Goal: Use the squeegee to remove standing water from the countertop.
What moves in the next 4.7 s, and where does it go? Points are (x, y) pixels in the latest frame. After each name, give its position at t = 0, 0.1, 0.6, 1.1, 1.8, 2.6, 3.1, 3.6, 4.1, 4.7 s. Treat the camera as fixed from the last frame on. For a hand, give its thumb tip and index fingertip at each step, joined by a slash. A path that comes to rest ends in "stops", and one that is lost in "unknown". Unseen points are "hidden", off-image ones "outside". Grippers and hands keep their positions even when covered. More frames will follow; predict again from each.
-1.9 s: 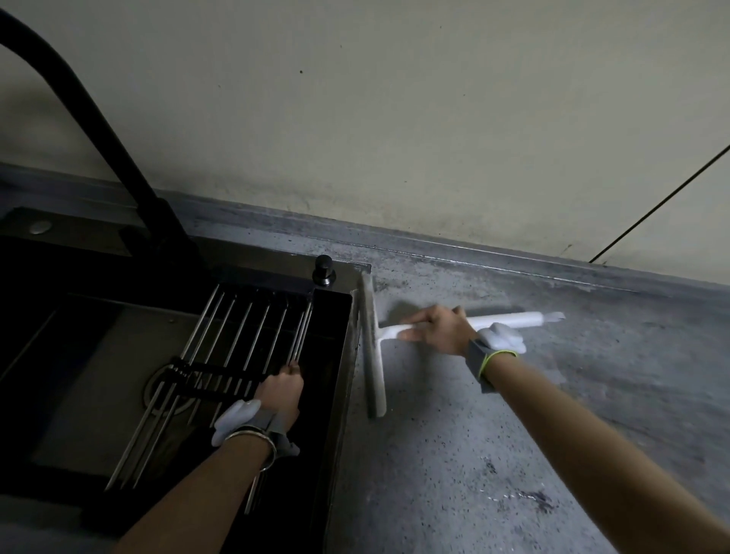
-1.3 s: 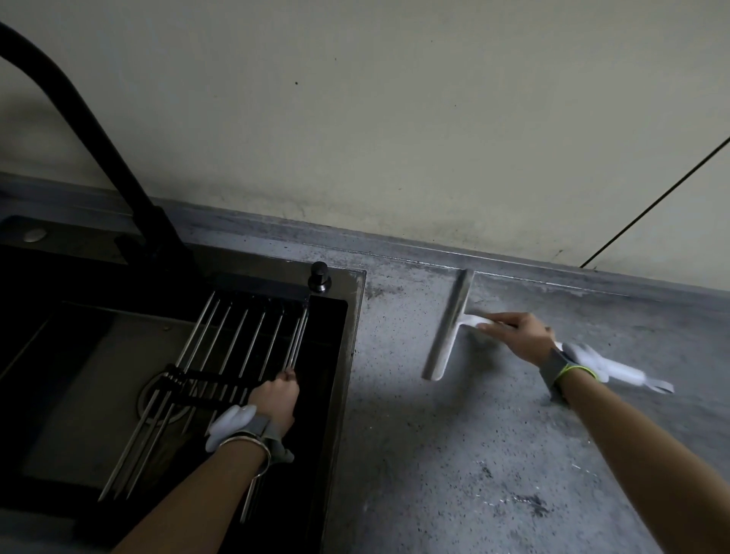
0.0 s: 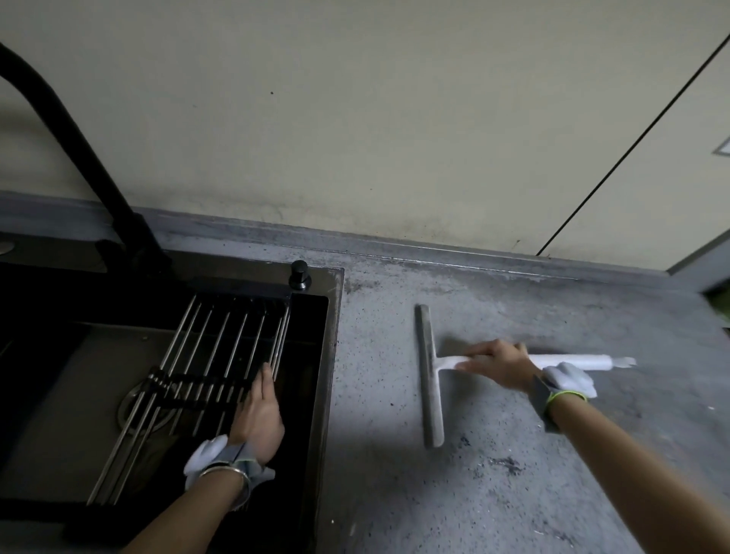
white squeegee: (490, 363) (472, 370) (408, 429) (494, 411) (442, 366) (405, 349) (489, 332) (420, 335) (466, 313) (407, 311)
left hand: (274, 402)/(261, 358) (273, 406)/(258, 369) (254, 442)/(249, 404) (248, 449)/(248, 415) (275, 379)/(274, 349) (269, 370)/(274, 354) (276, 363)/(278, 339) (270, 365)/(278, 338) (268, 363)/(275, 329) (270, 364)/(275, 331)
right hand: (452, 358)/(451, 356) (437, 369)/(434, 363) (377, 432)/(375, 415) (450, 386)/(450, 383) (405, 355)/(406, 351) (370, 345)/(372, 339) (455, 321)/(456, 317) (388, 334)/(388, 327) (432, 306)/(431, 303) (375, 305)/(377, 302)

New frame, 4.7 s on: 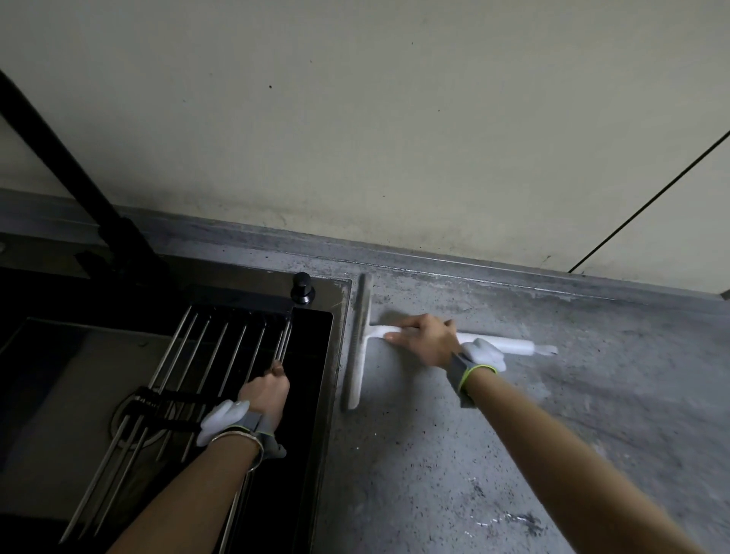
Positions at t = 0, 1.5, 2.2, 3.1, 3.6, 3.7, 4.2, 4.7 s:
white squeegee: (420, 336) (527, 413) (420, 483) outside (529, 493) (535, 472) (428, 416) (524, 386)
left hand: (266, 388)/(274, 349) (250, 429)/(243, 400) (261, 448)/(254, 407) (247, 499)/(248, 454) (253, 450)/(250, 409) (258, 433)/(255, 394) (275, 403)/(269, 369) (285, 398)/(277, 365)
right hand: (383, 328)/(386, 323) (484, 401)/(482, 388) (379, 483)/(379, 456) outside/(384, 530) (478, 462)/(480, 445) (486, 439)/(486, 430) (386, 405)/(387, 395) (482, 365)/(481, 362)

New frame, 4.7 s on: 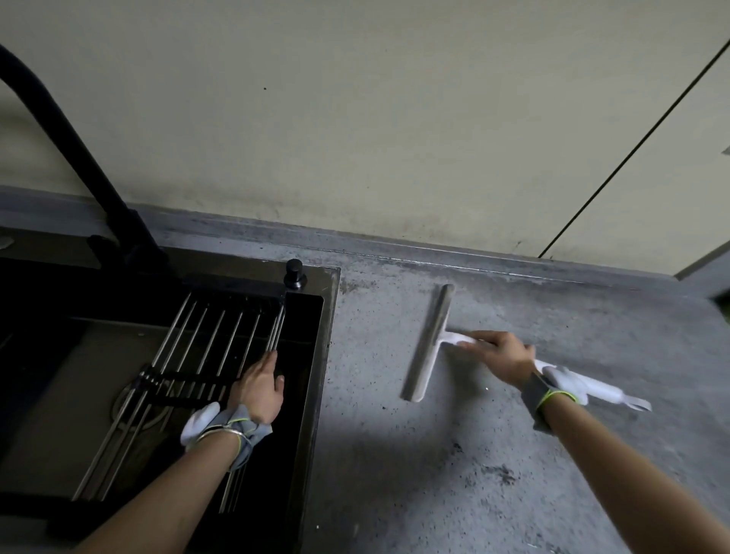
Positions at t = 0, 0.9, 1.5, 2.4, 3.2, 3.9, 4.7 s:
white squeegee: (495, 352) (445, 331) (440, 315) (453, 310) (471, 321) (402, 390) (454, 502)
left hand: (280, 373)/(272, 345) (282, 363)/(275, 336) (288, 354)/(278, 327) (289, 353)/(278, 328) (289, 354)/(277, 330) (257, 406)/(254, 380) (253, 452)/(252, 417)
right hand: (458, 335)/(458, 334) (412, 316)/(410, 318) (406, 303)/(405, 306) (420, 302)/(420, 301) (437, 310)/(439, 308) (365, 394)/(363, 381) (406, 486)/(407, 470)

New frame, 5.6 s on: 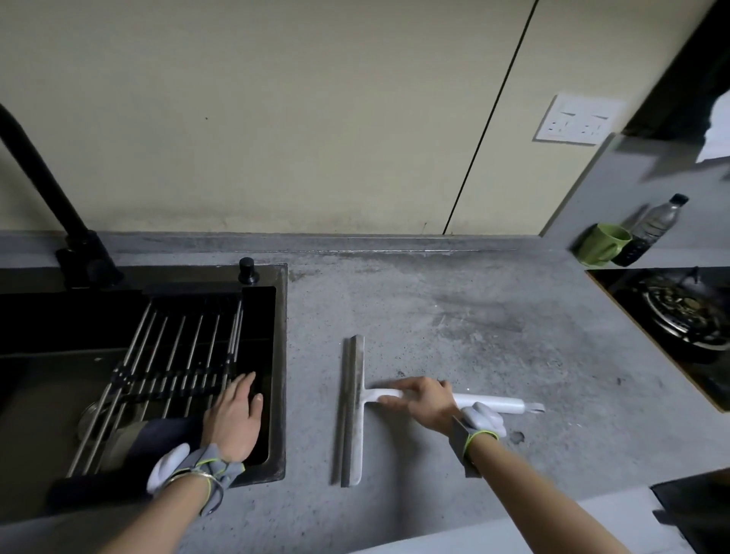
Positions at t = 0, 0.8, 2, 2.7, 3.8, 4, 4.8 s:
white squeegee: (417, 399) (663, 371) (582, 358) (472, 352) (364, 384) (399, 376) (420, 410)
left hand: (260, 390)/(254, 367) (435, 373)/(424, 359) (408, 384)/(401, 373) (281, 375)/(264, 361) (243, 386)/(230, 371) (243, 384)/(232, 370) (249, 381)/(229, 374)
right hand: (382, 389)/(381, 383) (628, 360)/(629, 363) (550, 351)/(540, 351) (439, 348)/(436, 346) (332, 386)/(335, 381) (370, 375)/(367, 370) (381, 409)/(380, 403)

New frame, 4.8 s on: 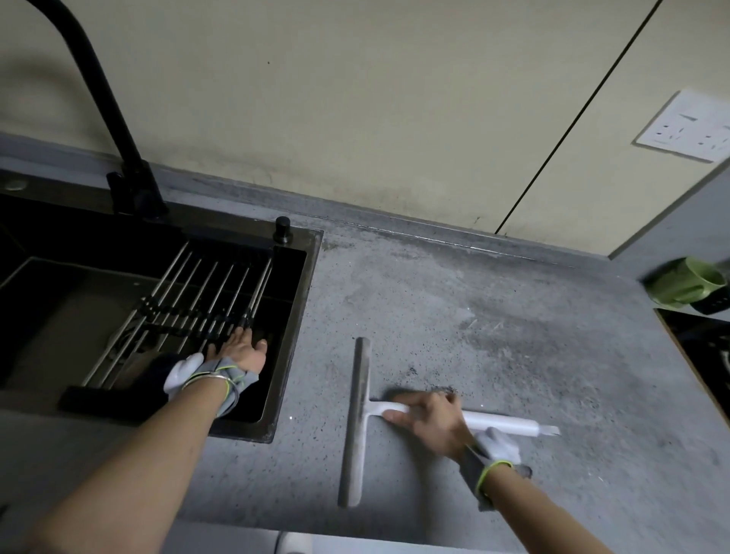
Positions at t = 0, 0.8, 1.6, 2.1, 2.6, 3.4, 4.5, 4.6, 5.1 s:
white squeegee: (422, 415) (447, 391) (396, 381) (377, 361) (423, 346) (395, 322) (404, 295) (419, 286) (413, 278)
left hand: (260, 339)/(244, 327) (258, 341)/(245, 326) (256, 325)/(250, 303) (255, 322)/(253, 301) (256, 315)/(255, 303) (254, 323)/(255, 304) (264, 298)/(260, 279) (264, 294)/(261, 274) (266, 296)/(266, 282)
right hand: (381, 403)/(382, 395) (412, 379)/(410, 372) (357, 376)/(361, 368) (342, 354)/(347, 349) (384, 340)/(390, 337) (360, 312)/(358, 311) (375, 284)/(375, 285) (392, 271)/(394, 274) (383, 270)/(384, 272)

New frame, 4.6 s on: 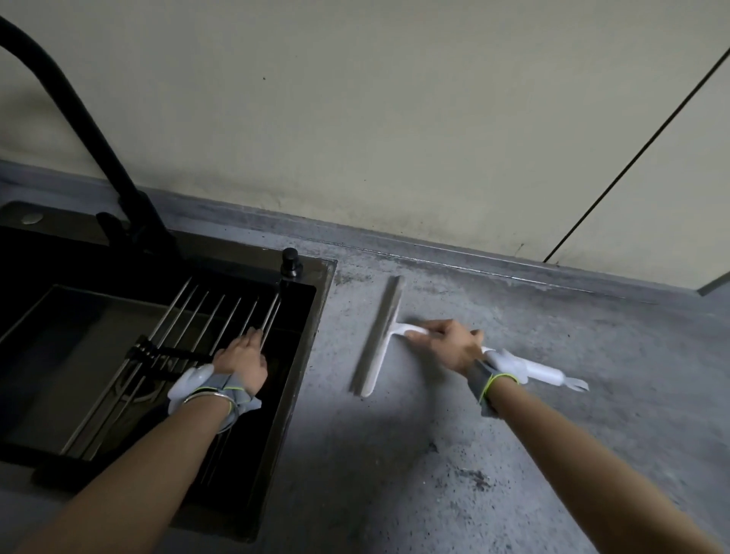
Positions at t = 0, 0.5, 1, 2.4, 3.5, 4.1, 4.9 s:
white squeegee: (443, 340) (436, 327) (372, 354) (380, 334) (430, 351) (430, 343) (376, 328)
left hand: (260, 347)/(260, 320) (265, 346)/(267, 325) (269, 351)/(268, 326) (275, 351)/(269, 329) (268, 363)/(262, 334) (249, 373)/(248, 341) (261, 356)/(259, 329)
right hand: (409, 322)/(413, 322) (399, 318)/(402, 316) (335, 354)/(339, 349) (341, 333)/(343, 331) (390, 347)/(391, 345) (399, 323)/(403, 333) (341, 316)/(346, 318)

